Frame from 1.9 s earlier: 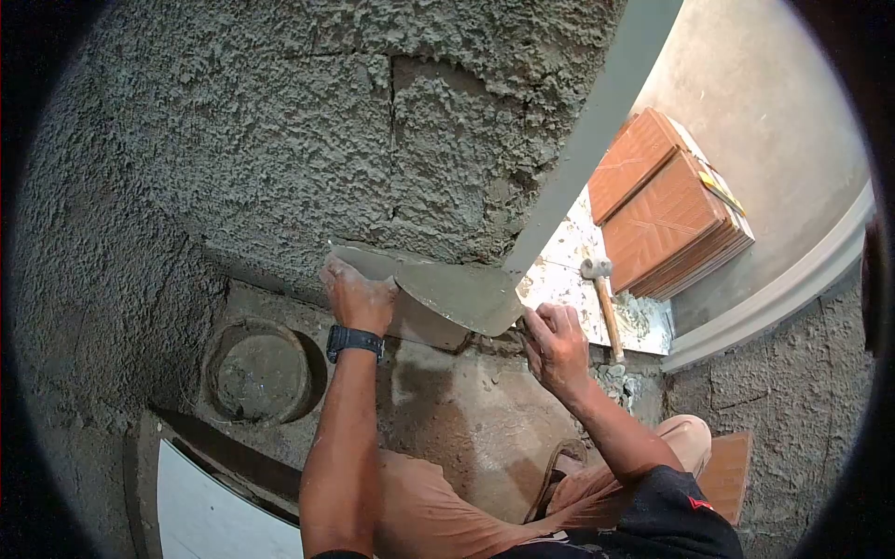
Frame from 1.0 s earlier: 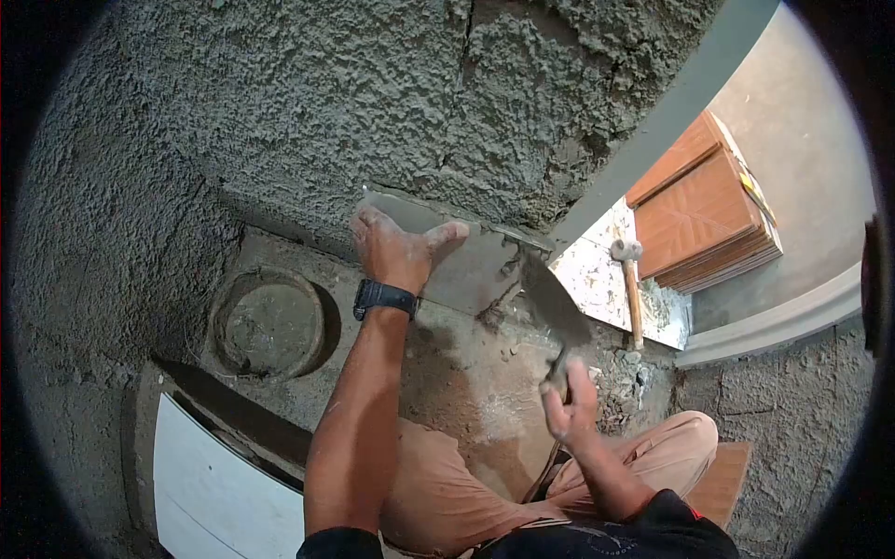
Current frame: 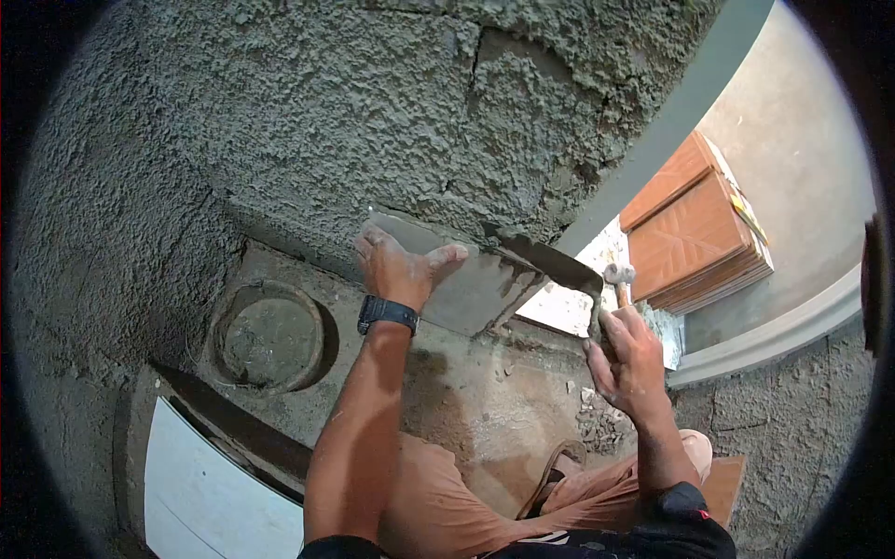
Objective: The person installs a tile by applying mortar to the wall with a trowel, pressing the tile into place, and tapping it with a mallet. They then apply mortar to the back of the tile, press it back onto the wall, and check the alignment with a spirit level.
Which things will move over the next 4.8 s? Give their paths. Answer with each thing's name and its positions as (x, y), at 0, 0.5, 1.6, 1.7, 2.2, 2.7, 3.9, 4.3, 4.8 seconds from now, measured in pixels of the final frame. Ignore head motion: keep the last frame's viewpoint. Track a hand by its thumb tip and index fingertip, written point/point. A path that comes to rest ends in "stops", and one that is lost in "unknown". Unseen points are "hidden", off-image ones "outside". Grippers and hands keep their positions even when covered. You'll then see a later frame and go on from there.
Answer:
pointed trowel with wooden handle: (568, 274) (567, 257) (554, 276) (545, 284) (526, 279) (523, 348) (500, 240) stops
right hand: (594, 347)/(602, 314) (615, 324)/(622, 298) (591, 349)/(599, 315) (583, 350)/(588, 316) (560, 349)/(566, 314) (539, 414)/(549, 393) (542, 314)/(560, 295) stops

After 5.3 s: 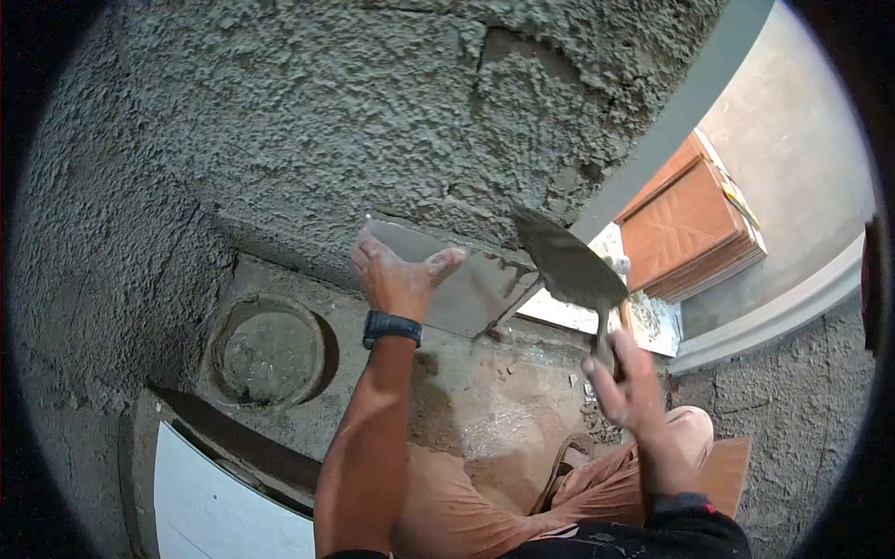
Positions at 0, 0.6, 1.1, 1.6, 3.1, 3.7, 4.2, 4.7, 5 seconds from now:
pointed trowel with wooden handle: (582, 277) (527, 331) (521, 325) (514, 311) (535, 287) (593, 337) (513, 337) (498, 377) (495, 367)
left hand: (453, 256)/(363, 230) (432, 251)/(365, 231) (441, 253)/(370, 227) (447, 253)/(368, 231) (445, 256)/(363, 227) (453, 255)/(361, 227) (439, 250)/(367, 225) (445, 252)/(361, 227) (450, 253)/(363, 228)
right hand: (588, 365)/(598, 350) (508, 369)/(512, 361) (500, 366)/(508, 355) (503, 376)/(504, 368) (587, 352)/(592, 308) (562, 393)/(566, 382) (486, 384)/(497, 374) (483, 417)/(491, 424) (479, 404)/(488, 416)

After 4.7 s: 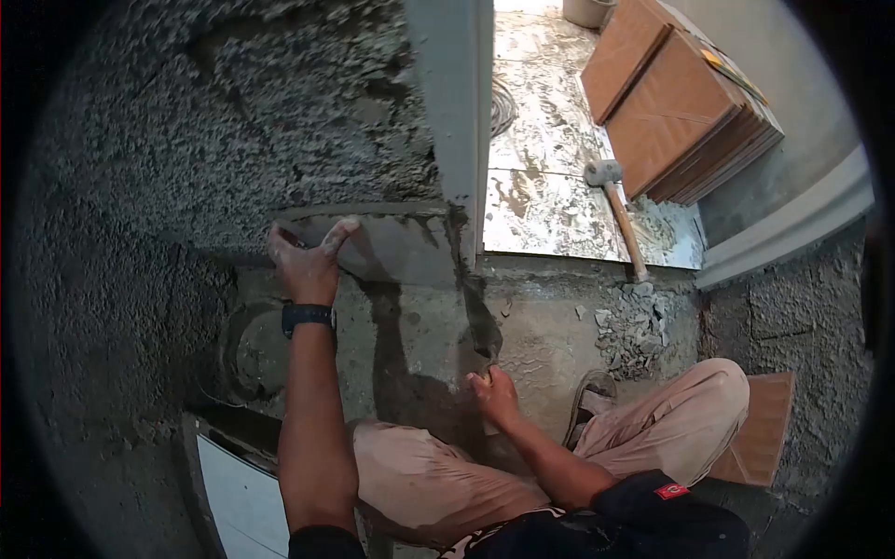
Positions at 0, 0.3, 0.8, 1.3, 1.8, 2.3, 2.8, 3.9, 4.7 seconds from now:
pointed trowel with wooden handle: (481, 327) (478, 316) (481, 311) (496, 300) (529, 302) (473, 276) (467, 294) (457, 318) (491, 324)
right hand: (469, 374)/(483, 379) (466, 359)/(481, 369) (476, 364)/(489, 378) (496, 391)/(496, 389) (498, 387)/(505, 370) (443, 342)/(456, 329) (428, 365)/(449, 352) (416, 373)/(430, 369) (454, 382)/(461, 372)

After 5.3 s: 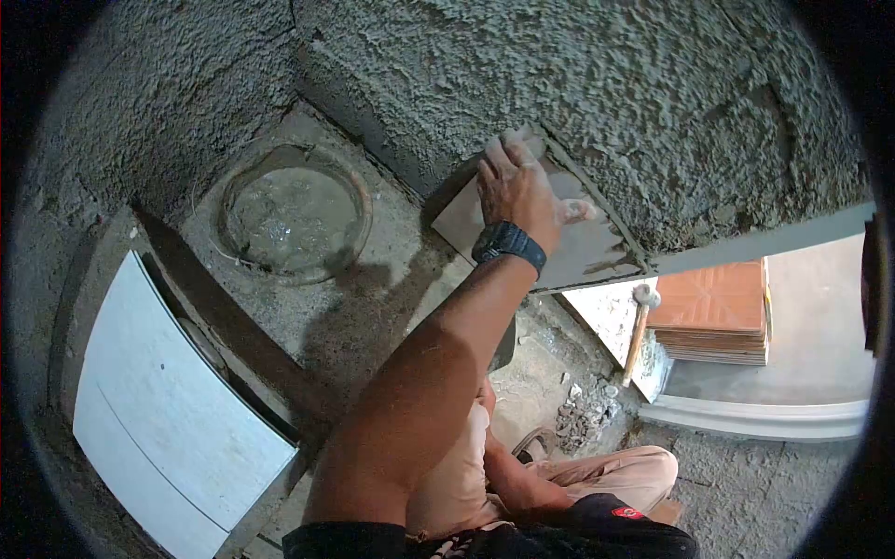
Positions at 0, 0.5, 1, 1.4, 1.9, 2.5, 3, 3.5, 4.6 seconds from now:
pointed trowel with wooden handle: (505, 347) (505, 341) (506, 334) (507, 329) (579, 335) (500, 352) (501, 328) (508, 318) (600, 305)
left hand: (588, 210)/(509, 136) (577, 208)/(505, 135) (581, 209)/(508, 133) (594, 216)/(511, 131) (584, 213)/(511, 131) (570, 204)/(505, 132) (568, 204)/(500, 127) (580, 213)/(503, 128) (586, 214)/(505, 129)

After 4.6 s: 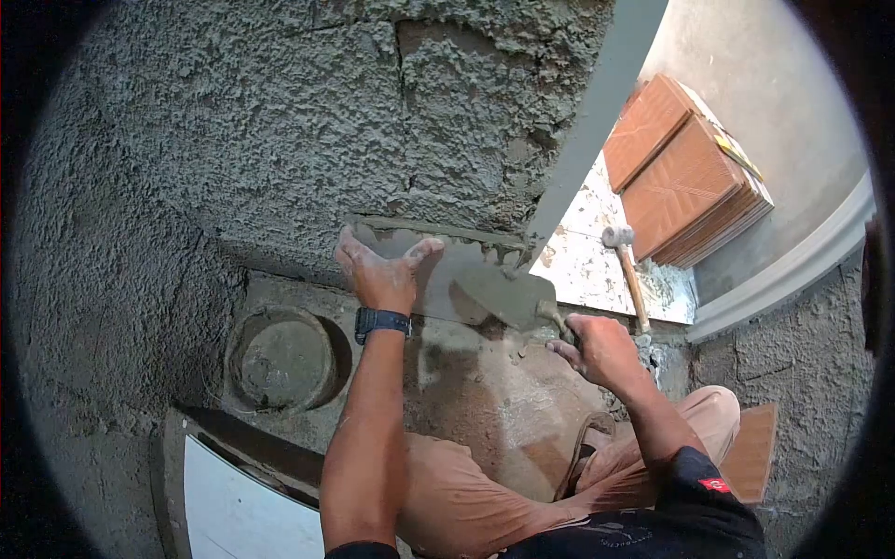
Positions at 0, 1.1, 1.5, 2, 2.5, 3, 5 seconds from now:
pointed trowel with wooden handle: (517, 300) (440, 262) (424, 261) (455, 224) (401, 344) (358, 376) (321, 377)
left hand: (438, 244)/(341, 230) (381, 245)/(349, 228) (418, 256)/(375, 229) (419, 245)/(355, 235) (444, 244)/(349, 230) stops
right hand: (556, 347)/(576, 338) (465, 296)/(501, 300) (443, 298)/(472, 288) (479, 329)/(487, 307) (412, 411)/(404, 391) (400, 407)/(399, 402) (428, 415)/(415, 400)

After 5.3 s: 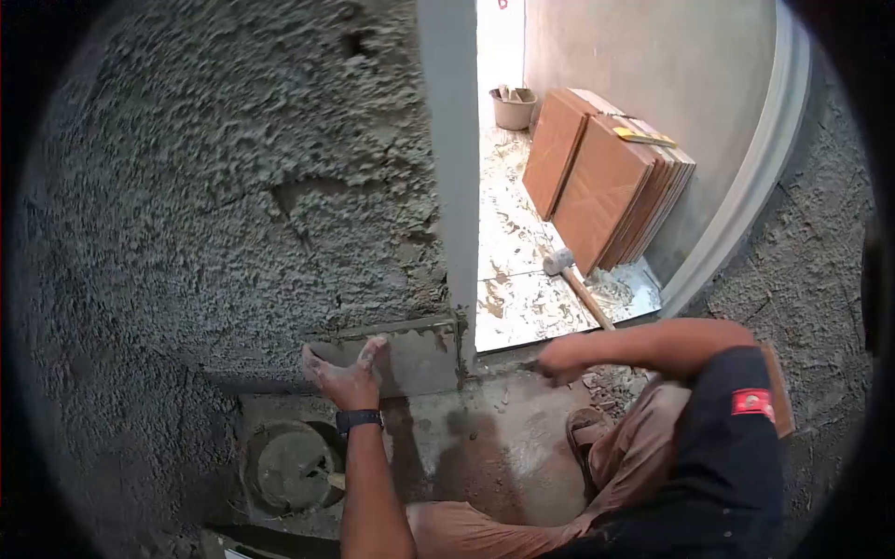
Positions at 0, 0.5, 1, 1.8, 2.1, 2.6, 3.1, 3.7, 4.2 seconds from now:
yellow spirit level: (643, 137) (643, 137) (636, 135) (517, 350) (510, 366) (504, 361) (502, 358) (511, 382) (485, 431)
left hand: (375, 342)/(305, 348) (361, 353)/(301, 351) (352, 362)/(295, 357) (379, 342)/(303, 349) stops
right hand: (554, 392)/(556, 381) (660, 370)/(659, 377) (646, 142)/(638, 126) (540, 375)/(511, 351) (522, 368)/(515, 353) (520, 390)/(507, 374) (488, 373)/(488, 361) (504, 400)/(530, 397) (500, 457)/(473, 417)

